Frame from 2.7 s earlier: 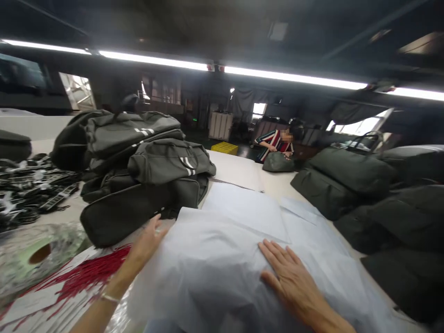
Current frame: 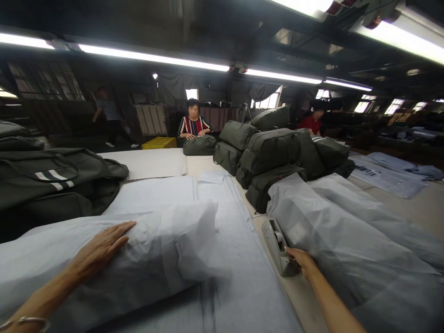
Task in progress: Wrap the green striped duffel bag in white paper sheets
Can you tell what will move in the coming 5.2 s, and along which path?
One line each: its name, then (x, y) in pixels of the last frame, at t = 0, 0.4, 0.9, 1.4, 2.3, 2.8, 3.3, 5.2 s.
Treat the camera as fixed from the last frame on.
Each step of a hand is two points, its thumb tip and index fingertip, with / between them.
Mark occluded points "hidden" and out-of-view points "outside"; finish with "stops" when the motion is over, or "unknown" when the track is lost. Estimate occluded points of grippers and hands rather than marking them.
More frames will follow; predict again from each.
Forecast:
white paper sheet around duffel bag: (114, 264) (115, 267) (114, 268) (130, 270) (133, 254) (131, 254) hidden (149, 255)
left hand: (128, 235)/(134, 223) (128, 235)/(134, 223) (129, 235)/(133, 223) (132, 240)/(137, 225) (133, 253)/(136, 224) (131, 250)/(134, 228) unknown
right hand: (284, 243)/(285, 250) (295, 253)/(295, 256) unknown

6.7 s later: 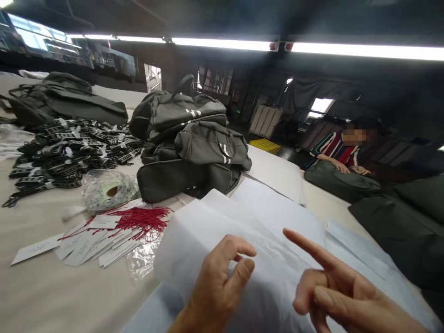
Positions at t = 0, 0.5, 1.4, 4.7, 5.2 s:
white paper sheet around duffel bag: (260, 273) (260, 273) (260, 273) (246, 268) (241, 265)
left hand: (256, 266)/(261, 258) outside unknown

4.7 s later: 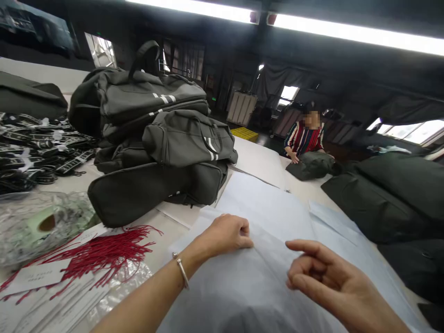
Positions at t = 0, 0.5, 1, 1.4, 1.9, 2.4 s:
white paper sheet around duffel bag: (253, 282) (249, 279) (251, 278) (246, 280) stops
left hand: (250, 246)/(246, 241) (248, 244)/(243, 241) (242, 242)/(241, 244) stops

